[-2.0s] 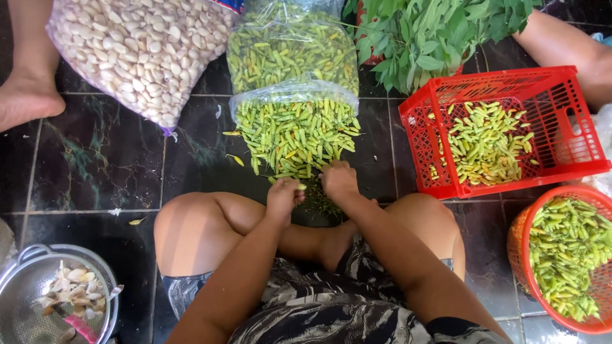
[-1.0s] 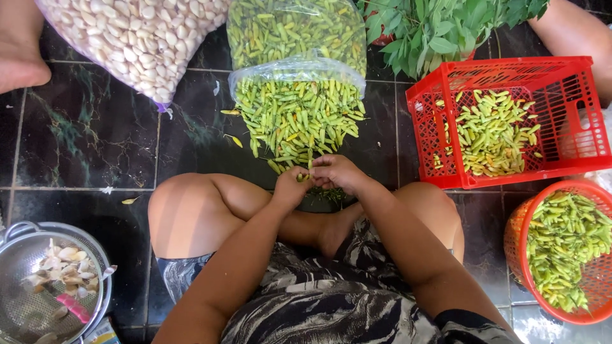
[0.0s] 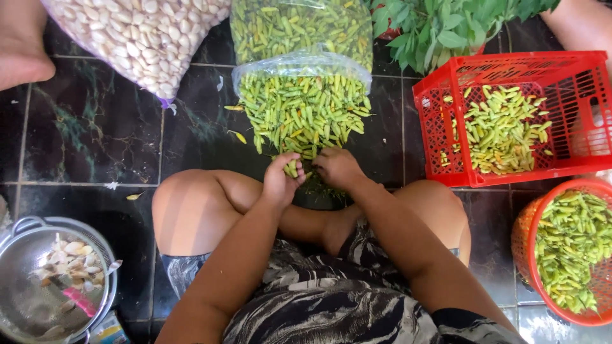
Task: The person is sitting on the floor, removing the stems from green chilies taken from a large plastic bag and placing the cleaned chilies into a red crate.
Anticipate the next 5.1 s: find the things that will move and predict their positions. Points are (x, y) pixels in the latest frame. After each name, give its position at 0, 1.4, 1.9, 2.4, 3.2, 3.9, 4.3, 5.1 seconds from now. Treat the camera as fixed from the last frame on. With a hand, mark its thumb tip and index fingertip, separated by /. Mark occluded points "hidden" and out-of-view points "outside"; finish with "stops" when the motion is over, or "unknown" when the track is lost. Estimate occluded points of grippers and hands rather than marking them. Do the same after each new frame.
handful of green chilies: (291, 169) (288, 168) (303, 175) (301, 169) (293, 165) (303, 174) (296, 173) (298, 175)
left hand: (294, 154)/(295, 157) (284, 154)/(286, 158) (318, 177)/(311, 175) (310, 170)/(312, 175) (306, 159)/(301, 160) (302, 159)/(306, 162) (299, 156)/(299, 159) (300, 156)/(301, 165)
right hand: (318, 168)/(319, 165) (319, 155)/(316, 151) (318, 169)/(319, 160) (322, 153)/(332, 140) (313, 161)/(315, 168) (314, 171)/(315, 173) (317, 147)/(319, 140) (311, 170)/(309, 174)

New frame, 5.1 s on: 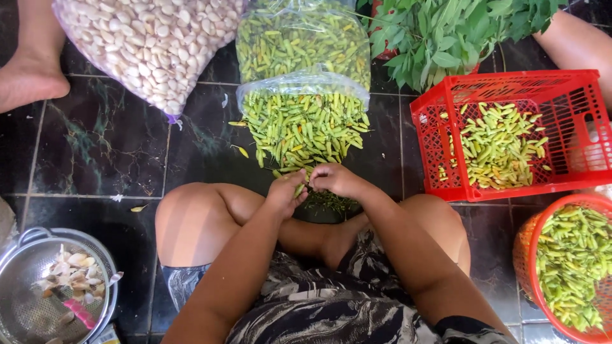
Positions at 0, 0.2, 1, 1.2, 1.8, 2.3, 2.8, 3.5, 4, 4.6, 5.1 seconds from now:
handful of green chilies: (300, 187) (298, 179) (297, 188) (299, 187) (297, 186) (304, 187) (303, 195) (310, 191) (305, 191) (308, 189) (291, 175)
left hand: (302, 169)/(303, 178) (305, 171)/(301, 174) (298, 169)/(296, 176) (299, 169)/(297, 177) (300, 168)/(302, 171) (319, 188)/(314, 188) (309, 180)/(312, 179) (318, 195)/(315, 196) (310, 183)/(310, 176) (317, 191)/(312, 183) (300, 176)/(293, 171)
right hand: (314, 182)/(311, 186) (312, 181)/(313, 191) (311, 186)/(319, 190) (313, 190)/(312, 191) (327, 162)/(328, 157) (315, 177)/(317, 180) (319, 168)/(324, 174) (317, 183)/(318, 184) (322, 168)/(317, 164) (315, 180)/(318, 182) (308, 173)/(314, 174)

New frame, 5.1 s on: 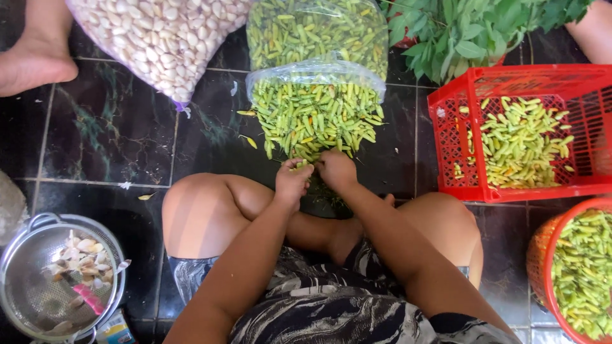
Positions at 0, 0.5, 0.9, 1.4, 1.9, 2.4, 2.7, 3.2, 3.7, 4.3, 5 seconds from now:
handful of green chilies: (300, 166) (316, 177) (302, 167) (310, 168) (320, 177) (314, 173) (314, 169) (305, 163) (358, 181) (474, 154) hidden
left hand: (310, 167)/(303, 163) (324, 181)/(314, 176) (316, 172)/(310, 167) (319, 174)/(307, 168) (328, 186)/(323, 174) (321, 175)/(312, 170) (325, 175)/(315, 168) (321, 166)/(314, 158) (394, 184)/(387, 159) (495, 154)/(499, 126) (339, 186)/(333, 175)
right hand: (317, 164)/(324, 166) (324, 168)/(327, 172) (321, 165)/(326, 170) (329, 163)/(332, 166) (339, 163)/(338, 165) (342, 172)/(342, 170) (326, 164)/(329, 168) (326, 166)/(326, 171) (367, 147)/(356, 153) (560, 142)/(550, 129) (350, 133)/(359, 139)

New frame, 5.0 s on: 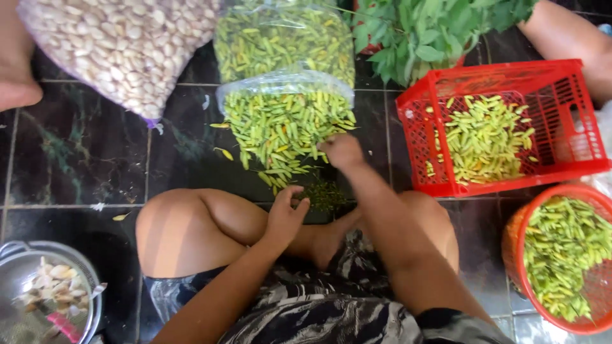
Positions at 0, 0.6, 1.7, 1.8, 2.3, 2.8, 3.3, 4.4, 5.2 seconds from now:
handful of green chilies: hidden hidden hidden hidden (303, 193) (291, 187) (297, 195) (282, 189) (287, 185)
left hand: (307, 200)/(302, 189) (306, 198)/(301, 190) (291, 193)/(298, 191) (294, 194)/(297, 191) (302, 195)/(304, 193) (294, 190)/(298, 186) (294, 180)/(298, 187) (280, 177)/(281, 175) (292, 180)/(289, 182)
right hand: (318, 145)/(329, 149) (315, 151)/(324, 147) (317, 171)/(316, 170) (325, 168)/(325, 171) (305, 179)/(309, 182) (321, 176)/(323, 179) (314, 188)/(312, 190) (295, 179)/(299, 179) (295, 188)/(295, 183)

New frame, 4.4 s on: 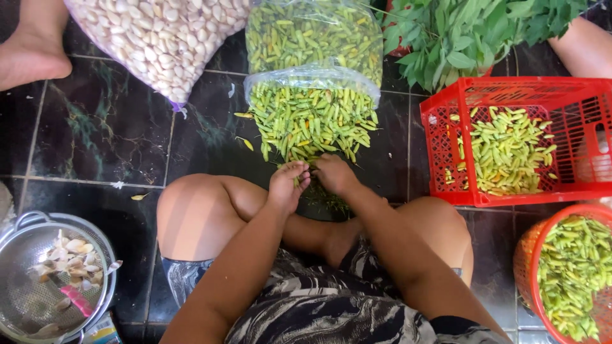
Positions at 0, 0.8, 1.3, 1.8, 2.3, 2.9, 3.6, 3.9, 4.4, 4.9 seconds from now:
left hand: (301, 166)/(301, 164) (311, 170)/(307, 173) (316, 179)/(311, 176) (316, 186)/(312, 187) (304, 175)/(306, 180) (314, 179)/(307, 175) (294, 170)/(296, 170) (321, 176)/(312, 174) (320, 180)/(315, 179) (310, 168)/(299, 171)
right hand: (314, 169)/(318, 170) (313, 178)/(313, 174) (321, 168)/(320, 168) (315, 180)/(314, 181) (311, 167)/(312, 167) (312, 172)/(314, 173) (298, 150)/(303, 150) (314, 164)/(316, 161) (334, 157)/(333, 148) (317, 179)/(313, 175)

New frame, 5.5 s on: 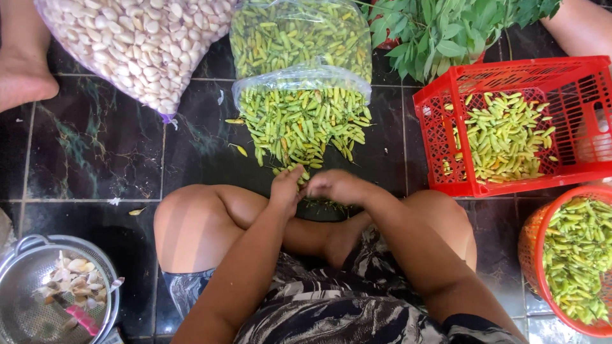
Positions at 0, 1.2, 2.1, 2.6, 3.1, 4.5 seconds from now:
left hand: (300, 166)/(294, 168) (309, 172)/(307, 176) (301, 166)/(303, 172) (312, 175)/(310, 175) (310, 172)/(311, 173) (286, 162)/(286, 145)
right hand: (314, 194)/(310, 194) (328, 164)/(339, 160) (332, 186)/(334, 191) (349, 152)/(356, 153) (316, 182)/(322, 183) (555, 114)/(579, 106)

